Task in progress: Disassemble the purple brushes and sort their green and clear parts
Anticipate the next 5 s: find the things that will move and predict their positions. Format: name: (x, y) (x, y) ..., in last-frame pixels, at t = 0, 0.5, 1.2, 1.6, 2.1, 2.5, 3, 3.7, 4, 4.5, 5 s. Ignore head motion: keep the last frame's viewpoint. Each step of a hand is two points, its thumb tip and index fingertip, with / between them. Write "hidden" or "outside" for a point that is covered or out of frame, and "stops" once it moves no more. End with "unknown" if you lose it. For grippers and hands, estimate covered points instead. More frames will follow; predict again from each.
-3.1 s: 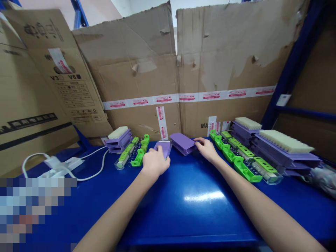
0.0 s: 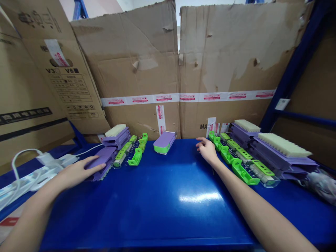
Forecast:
purple brush shell: (102, 162) (101, 164) (99, 168) (93, 167) stops
purple bristle brush body: (165, 141) (165, 141) (165, 141) (168, 139) (177, 147) (179, 149) (177, 150) (171, 147) stops
green end cap: (161, 150) (161, 150) (161, 150) (163, 151) (165, 152) (171, 154) hidden hidden hidden hidden hidden
left hand: (101, 160)/(97, 155) (99, 162)/(96, 157) (124, 151)/(114, 142) (172, 144)/(163, 138) (174, 153)/(169, 137) (178, 158)/(173, 138) (178, 165)/(175, 143) (176, 159)/(171, 139) (175, 157)/(169, 137) (177, 159)/(169, 139) (175, 153)/(167, 139)
right hand: (200, 145)/(195, 140) (200, 145)/(195, 140) (200, 145)/(195, 140) (200, 143)/(195, 138) (194, 141)/(194, 134) (191, 143)/(190, 135) (181, 159)/(181, 140) (186, 148)/(188, 136) (183, 153)/(188, 139) (192, 144)/(191, 139) (201, 145)/(200, 143)

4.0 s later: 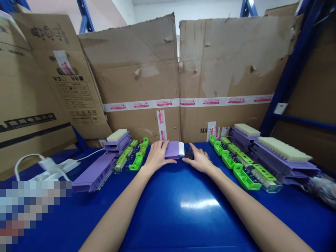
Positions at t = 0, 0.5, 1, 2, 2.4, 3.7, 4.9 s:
purple bristle brush body: (170, 150) (170, 153) (169, 152) (167, 151) (165, 151) stops
white lint roller: (182, 149) (182, 153) (181, 152) (180, 152) (180, 153) (179, 151) (192, 143)
thin clear plastic comb: hidden hidden hidden (190, 156) (196, 145) (188, 145) (200, 136)
left hand: (176, 161)/(170, 141) (178, 163)/(170, 143) (176, 158)/(168, 143) (178, 156)/(170, 144) (180, 153)/(176, 143) (181, 150)/(178, 146) (191, 146)/(191, 145)
right hand: (184, 158)/(189, 143) (193, 148)/(192, 143) (202, 150)/(201, 147) (199, 146)/(195, 147) (205, 138)/(200, 137) (195, 145)/(195, 149) (199, 143)/(196, 139)

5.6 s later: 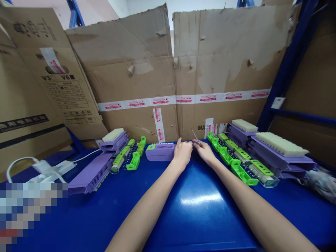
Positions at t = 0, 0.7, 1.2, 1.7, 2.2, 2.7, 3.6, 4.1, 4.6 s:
purple bristle brush body: (161, 152) (161, 152) (161, 152) (161, 152) (161, 152) (163, 152) (178, 145) (178, 152) (179, 151)
clear plastic cover: hidden hidden (142, 193) (107, 182) (110, 177) (104, 183) stops
white lint roller: hidden hidden (142, 194) (106, 183) (109, 177) (106, 182) stops
green end cap: (151, 147) (151, 147) (151, 147) (151, 147) (151, 147) (156, 147) (167, 146) (168, 159) (169, 156)
thin clear plastic comb: (195, 137) (202, 135) (199, 135) (198, 135) (198, 136) (192, 145) hidden hidden hidden
left hand: (192, 148)/(190, 147) (199, 165)/(196, 159) (135, 203)/(142, 194) (108, 186)/(101, 188) (110, 180)/(103, 184) (156, 159)/(153, 147) (172, 152)/(170, 143) (172, 159)/(168, 143) (171, 155)/(169, 144)
right hand: (194, 144)/(191, 141) (199, 142)/(196, 140) (197, 143)/(194, 142) (197, 144)/(194, 143) (197, 144)/(194, 143) (195, 149)/(192, 143) (193, 143)/(193, 137) (184, 157)/(185, 141) (188, 151)/(186, 141)

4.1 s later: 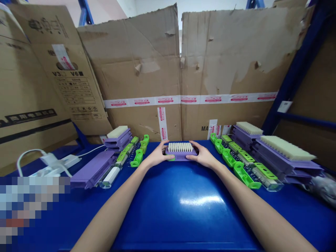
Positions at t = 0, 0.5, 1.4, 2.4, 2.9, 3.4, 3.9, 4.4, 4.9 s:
purple bristle brush body: (181, 151) (182, 151) (184, 143) (186, 145) (182, 148) stops
green end cap: (171, 157) (173, 155) (163, 152) stops
small green plastic insert: hidden hidden hidden (168, 142) (188, 140) (193, 146) (188, 141) (186, 150) (189, 147)
thin clear plastic comb: hidden hidden hidden (150, 133) (160, 139) (164, 143) stops
left hand: (175, 158)/(171, 142) (174, 154)/(172, 143) (166, 144)/(166, 141) (148, 131)/(150, 133) (160, 135)/(162, 139) (172, 144)/(169, 143) (163, 138)/(162, 149) (162, 136)/(163, 147) (172, 144)/(167, 139)
right hand: (186, 157)/(188, 141) (191, 151)/(189, 141) (193, 144)/(195, 133) (188, 146)/(199, 135) (186, 144)/(189, 133) (190, 139)/(189, 136) (190, 141)/(188, 135) (184, 145)/(182, 138) (186, 140)/(187, 136)

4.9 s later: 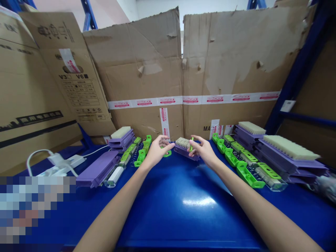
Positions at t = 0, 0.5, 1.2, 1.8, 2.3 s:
left hand: (174, 143)/(169, 139) (174, 148)/(172, 148) (140, 142)/(136, 147) (131, 160)/(125, 161) (132, 164)/(128, 162)

